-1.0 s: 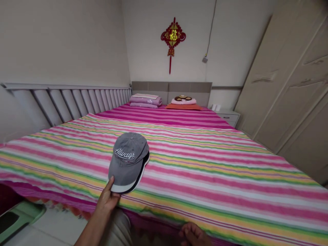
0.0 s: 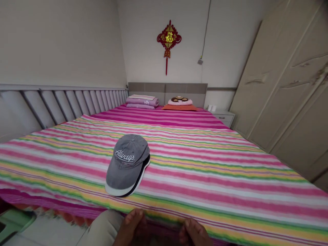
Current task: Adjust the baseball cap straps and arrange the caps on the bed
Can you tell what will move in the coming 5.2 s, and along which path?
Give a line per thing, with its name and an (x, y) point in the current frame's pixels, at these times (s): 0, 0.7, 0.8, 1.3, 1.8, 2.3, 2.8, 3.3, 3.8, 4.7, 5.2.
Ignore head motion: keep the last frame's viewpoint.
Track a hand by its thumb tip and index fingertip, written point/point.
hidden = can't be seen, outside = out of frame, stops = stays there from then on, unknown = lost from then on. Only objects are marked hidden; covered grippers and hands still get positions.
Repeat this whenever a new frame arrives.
gray "Always" baseball cap: (127, 160) (127, 160) (127, 160) (127, 160) (128, 159) (131, 159) (164, 163) (182, 193) (181, 205) (189, 230) (186, 229)
left hand: (142, 208)/(142, 215) (163, 180)/(160, 198) (161, 174)/(160, 193) (156, 166)/(158, 184) (118, 173)/(111, 170) (116, 163)/(117, 159) (148, 185)/(153, 173) (155, 210)/(159, 203) (163, 189)/(170, 177) (173, 181)/(176, 183) (178, 181)/(177, 183)

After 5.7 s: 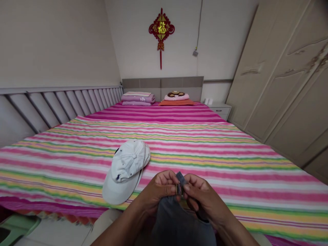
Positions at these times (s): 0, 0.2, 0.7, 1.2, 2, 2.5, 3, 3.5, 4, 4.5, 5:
left hand: (178, 189)/(177, 186) (176, 185)/(175, 183) (174, 184)/(174, 183) (171, 184)/(170, 183) (173, 188)/(171, 186) (173, 188)/(176, 183) (176, 188)/(178, 189) (178, 194)/(183, 191) (178, 193)/(182, 193) (180, 195)/(185, 193) (181, 196)/(186, 196)
right hand: (184, 183)/(183, 190) (182, 181)/(181, 189) (180, 185)/(181, 194) (177, 187)/(176, 189) (176, 186)/(178, 191) (177, 184)/(175, 179) (176, 186)/(175, 187) (180, 178)/(180, 182) (180, 182)/(180, 190) (183, 180)/(184, 190) (184, 182)/(186, 190)

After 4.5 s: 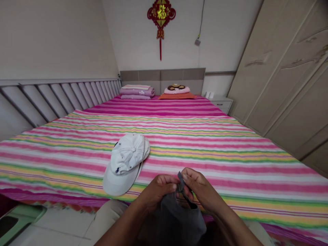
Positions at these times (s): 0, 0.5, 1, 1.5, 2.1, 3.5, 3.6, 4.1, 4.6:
gray "Always" baseball cap: (180, 221) (180, 222) (180, 225) (180, 223) (179, 224) (177, 224) stops
left hand: (179, 188)/(184, 186) (180, 189)/(186, 188) (179, 188)/(179, 190) (178, 187)/(175, 190) (178, 189)/(178, 187) (176, 186)/(173, 186) (174, 186)/(172, 185) (168, 184)/(167, 185) (168, 186)/(164, 186)
right hand: (182, 173)/(183, 183) (183, 175)/(186, 182) (182, 185)/(187, 190) (181, 187)/(186, 190) (181, 189)/(185, 191) (178, 185)/(180, 186) (177, 189)/(177, 181) (172, 195)/(170, 191) (177, 192)/(176, 191)

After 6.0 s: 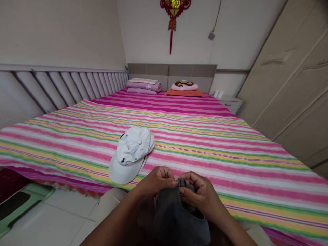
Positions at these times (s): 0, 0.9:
left hand: (177, 183)/(171, 182) (180, 175)/(178, 179)
right hand: (179, 187)/(180, 184) (184, 177)/(186, 186)

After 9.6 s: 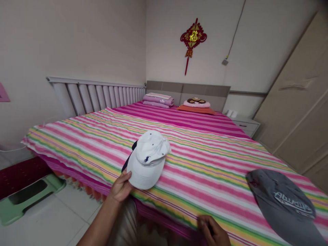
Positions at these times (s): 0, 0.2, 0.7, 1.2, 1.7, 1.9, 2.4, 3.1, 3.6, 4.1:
white baseball cap: (149, 158) (170, 171) (189, 206) (192, 203) (195, 213) (195, 214) (197, 223) (200, 234) (204, 235) (195, 237)
left hand: (134, 173)/(135, 162) (155, 196)/(158, 185) (163, 184)/(173, 185) (161, 179)/(171, 179) (164, 180)/(170, 178) (166, 182)/(171, 181) (181, 185)/(183, 184) (192, 192)/(197, 182) (203, 200)/(208, 189) (199, 196)/(200, 187)
right hand: (197, 218)/(196, 220) (201, 198)/(188, 197) (205, 194)/(199, 188) (224, 198)/(218, 193) (229, 212)/(224, 196) (226, 209)/(219, 196) (244, 222)/(232, 216) (240, 218)/(235, 212) (211, 197)/(213, 196) (224, 193)/(224, 202)

